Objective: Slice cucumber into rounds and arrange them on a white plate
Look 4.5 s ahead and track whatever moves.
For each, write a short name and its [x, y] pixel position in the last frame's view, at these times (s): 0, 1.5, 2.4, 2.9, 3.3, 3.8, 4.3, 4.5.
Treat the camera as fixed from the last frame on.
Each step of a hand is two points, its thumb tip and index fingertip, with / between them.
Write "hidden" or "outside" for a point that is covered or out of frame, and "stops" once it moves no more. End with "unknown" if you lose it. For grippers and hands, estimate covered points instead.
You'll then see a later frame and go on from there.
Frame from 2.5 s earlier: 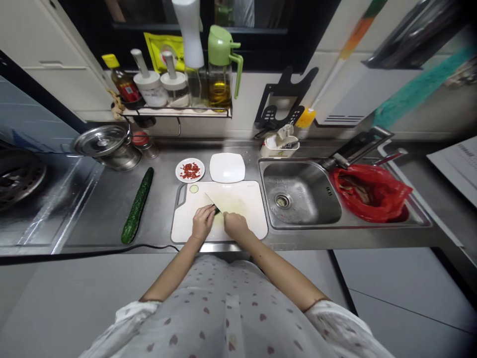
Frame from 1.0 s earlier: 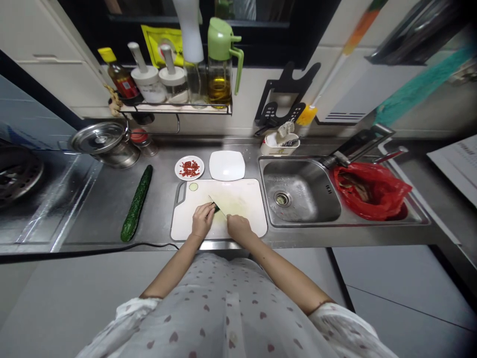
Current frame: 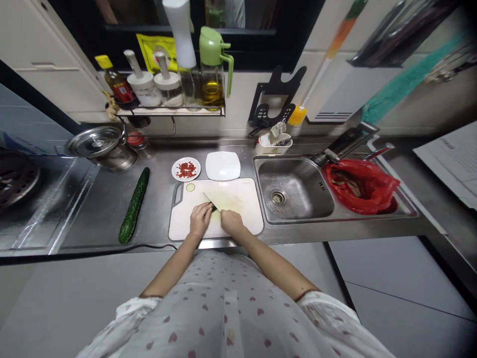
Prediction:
kitchen knife with black handle: [216, 207] [219, 209] [227, 207] [231, 207] [233, 209] [235, 207] [242, 204] [242, 204]
round cucumber slice: hidden hidden [225, 203] [223, 197] [223, 196] [206, 189] [196, 186] [196, 186]
left hand: [211, 209]/[213, 205] [210, 209]/[213, 205] [210, 209]/[211, 203] [220, 202]/[217, 192] [224, 199]/[221, 195] [203, 190]/[202, 186] [192, 188]/[192, 180] [192, 188]/[191, 182]
right hand: [225, 216]/[222, 216] [230, 221]/[226, 221] [237, 222]/[237, 218] [237, 219]/[237, 206] [240, 221]/[238, 208] [244, 220]/[243, 209] [250, 218]/[251, 208] [250, 218]/[251, 208]

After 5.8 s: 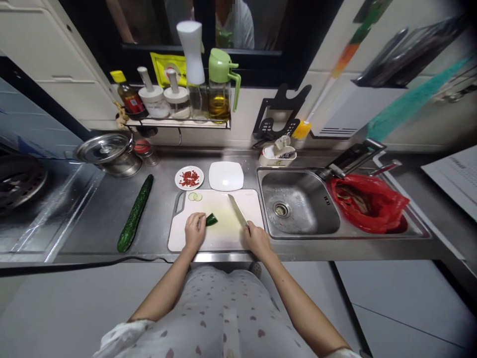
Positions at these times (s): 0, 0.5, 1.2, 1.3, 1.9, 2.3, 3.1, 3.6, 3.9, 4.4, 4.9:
kitchen knife with black handle: [238, 213] [222, 217] [218, 219] [218, 219] [217, 217] [216, 216] [218, 221] stops
right hand: [246, 226]/[246, 227] [231, 230]/[232, 232] [228, 233]/[228, 235] [228, 234]/[228, 235] [227, 233]/[225, 233] [225, 231]/[224, 231] [229, 237]/[228, 236] [227, 234]/[225, 234] [226, 233]/[225, 232] [227, 234]/[224, 233] [228, 236]/[225, 235]

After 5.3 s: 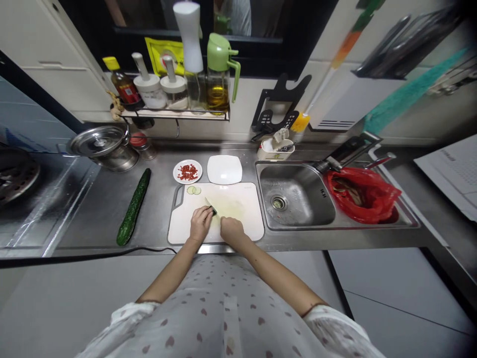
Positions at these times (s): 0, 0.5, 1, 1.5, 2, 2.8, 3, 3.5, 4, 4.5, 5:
kitchen knife with black handle: [216, 210] [216, 211] [216, 211] [216, 211] [217, 213] [218, 214] [219, 215] [224, 218] [228, 212] [229, 213] [234, 217]
left hand: [212, 213]/[214, 210] [212, 213]/[214, 210] [212, 213]/[214, 209] [212, 213]/[214, 210] [212, 213]/[214, 210] [212, 213]/[213, 210] [212, 213]/[214, 210] [212, 213]/[213, 210] [211, 216]/[211, 209] [222, 208]/[207, 194] [218, 206]/[216, 201]
right hand: [225, 225]/[222, 224] [226, 226]/[223, 225] [226, 226]/[223, 225] [226, 225]/[223, 225] [228, 229]/[225, 228] [228, 229]/[226, 227] [230, 231]/[227, 230] [235, 231]/[233, 231] [237, 225]/[238, 222] [236, 227]/[238, 211] [242, 231]/[242, 214]

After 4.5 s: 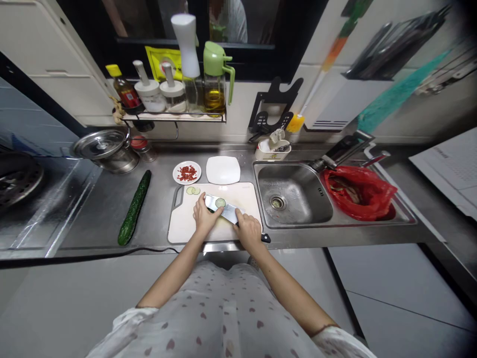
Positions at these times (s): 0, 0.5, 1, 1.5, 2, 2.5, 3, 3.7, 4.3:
kitchen knife with black handle: [228, 212] [232, 215] [237, 212] [238, 212] [237, 211] [237, 209] [229, 209] [219, 211] [217, 212]
round cucumber slice: [221, 203] [221, 204] [209, 195] [199, 191] stops
left hand: [221, 207]/[206, 193] [217, 205]/[215, 200] [207, 195]/[206, 194] [198, 192]/[193, 187] [198, 197]/[197, 191] [198, 198]/[197, 194] [208, 214]/[210, 209] stops
right hand: [235, 225]/[237, 209] [240, 229]/[240, 212] [247, 226]/[248, 213] [247, 225]/[249, 215] [246, 223]/[248, 215] [245, 220]/[246, 216] [236, 219]/[236, 221] [227, 223]/[228, 225] [226, 226]/[225, 226]

